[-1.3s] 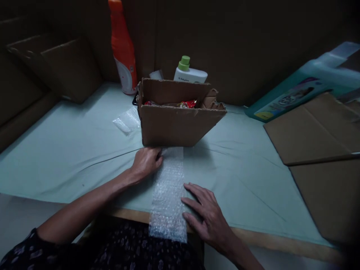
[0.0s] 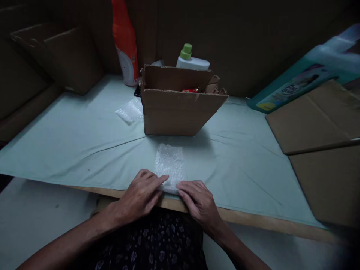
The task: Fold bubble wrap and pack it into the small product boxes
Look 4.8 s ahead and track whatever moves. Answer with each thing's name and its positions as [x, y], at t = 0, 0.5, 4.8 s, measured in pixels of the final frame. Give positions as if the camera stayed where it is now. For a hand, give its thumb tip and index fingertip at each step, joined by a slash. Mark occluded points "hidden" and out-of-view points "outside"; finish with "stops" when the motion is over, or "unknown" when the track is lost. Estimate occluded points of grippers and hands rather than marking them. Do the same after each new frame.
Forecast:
cardboard box with clear-and-red snack pack: [177, 105] [177, 105] [3, 82]
bubble wrap sheet: [130, 112] [130, 112] [147, 109]
left hand: [159, 190]/[171, 176] [161, 179]/[169, 168] [58, 130]/[47, 125]
right hand: [181, 188]/[174, 186] [179, 177]/[172, 172] [113, 110]/[112, 96]

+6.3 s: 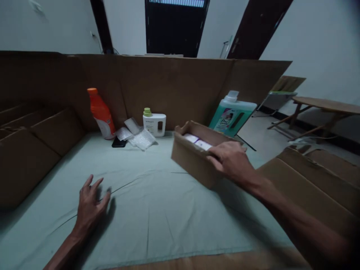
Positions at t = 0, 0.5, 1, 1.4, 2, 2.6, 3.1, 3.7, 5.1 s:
cardboard box with white-and-purple packs: [201, 155] [171, 167] [165, 165] [165, 166] [153, 161] [143, 146] stops
bubble wrap sheet: [143, 140] [143, 140] [143, 140] [144, 136] [200, 184] [201, 178] [190, 188] [147, 199] [149, 217]
left hand: [108, 189]/[104, 178] [131, 186]/[125, 166] [121, 183]/[129, 171] [120, 175]/[119, 182] [119, 176]/[121, 175] [125, 166]/[123, 156] [137, 204]/[139, 193] [119, 201]/[123, 189] [118, 207]/[120, 190]
right hand: [208, 155]/[208, 155] [186, 188]/[185, 176] [182, 174]/[178, 170] [152, 133]/[151, 134] [210, 178]/[211, 177] [166, 164]/[165, 158] [191, 181]/[191, 183] [172, 188]/[173, 192] [170, 200]/[164, 184]

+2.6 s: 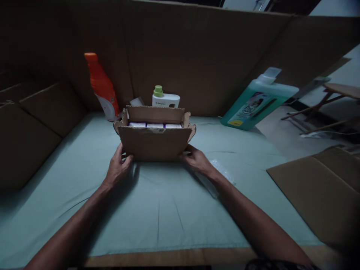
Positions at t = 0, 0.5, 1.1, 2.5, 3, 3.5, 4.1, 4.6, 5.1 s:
cardboard box with white-and-purple packs: [155, 135] [155, 138] [155, 138] [155, 138] [155, 138] [155, 138] [171, 133] [92, 143] [74, 123]
bubble wrap sheet: [220, 176] [206, 185] [160, 194] [164, 210] [161, 122] [162, 126] [76, 97] stops
left hand: [134, 156]/[131, 144] [149, 200]/[150, 186] [130, 194]/[133, 181] [128, 201]/[129, 182] [131, 120]/[136, 122] [137, 118]/[139, 114] [154, 138]/[142, 117] [76, 164]/[44, 150] [86, 151]/[61, 140]
right hand: [180, 157]/[178, 149] [208, 177]/[206, 179] [188, 185]/[188, 188] [184, 197]/[178, 179] [182, 124]/[179, 127] [185, 121]/[183, 117] [184, 141]/[185, 135] [119, 140]/[119, 128] [101, 139]/[99, 123]

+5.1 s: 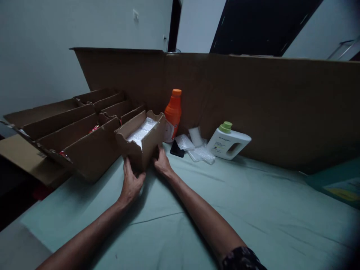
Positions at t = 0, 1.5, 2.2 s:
cardboard box with white-and-purple packs: [141, 141] [143, 128] [143, 128]
left hand: [144, 171]/[128, 154] [168, 165]/[167, 151] [171, 155]/[166, 142]
right hand: [153, 160]/[155, 145] [187, 152]/[185, 144] [191, 153]/[189, 146]

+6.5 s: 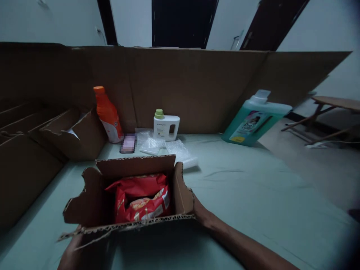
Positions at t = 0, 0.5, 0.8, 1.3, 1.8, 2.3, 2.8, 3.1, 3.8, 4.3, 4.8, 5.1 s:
cardboard box with red snack bag: [132, 199] [150, 166] [149, 170] [147, 170] [158, 148] stops
long bubble wrap strip: [181, 154] [193, 164] [201, 171] [204, 235] [203, 228] [206, 237] [158, 216] [161, 224] [159, 221] outside [157, 257] [157, 223]
left hand: [95, 227]/[102, 225] [119, 183]/[120, 184] [118, 183]/[122, 181] [118, 202]/[112, 184] [140, 172]/[133, 156] [194, 261]/[199, 240] [101, 247]/[111, 246] [108, 249]/[122, 224] [106, 248]/[103, 236] [141, 191]/[146, 182] outside [146, 237]/[147, 211]

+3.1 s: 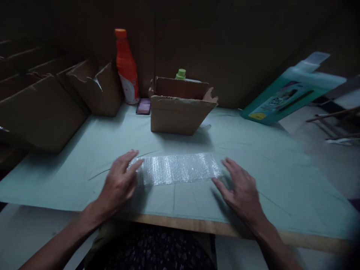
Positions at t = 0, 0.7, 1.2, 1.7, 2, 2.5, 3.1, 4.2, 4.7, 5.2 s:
cardboard box with red snack bag: [179, 107] [179, 107] [179, 107] [179, 107] [179, 107] [179, 107] [179, 107] [179, 107] [179, 125] [173, 157]
long bubble wrap strip: [175, 169] [171, 170] [178, 198] [172, 185] [171, 169] [165, 172] [163, 179] [192, 167] [186, 158] [176, 144]
left hand: [136, 175]/[146, 162] [131, 178]/[128, 171] [159, 145]/[163, 140] [157, 222]/[170, 200] [162, 176]/[163, 160] [162, 192]/[168, 179] [157, 194]/[163, 182] [173, 140]/[173, 116] [159, 135]/[169, 137] [140, 179]/[155, 173]
right hand: [211, 178]/[216, 160] [212, 168]/[213, 165] outside/[180, 234] [194, 257]/[182, 208] [190, 202]/[183, 187] [181, 188]/[177, 185] [175, 189]/[168, 181] [197, 167]/[189, 167] unknown

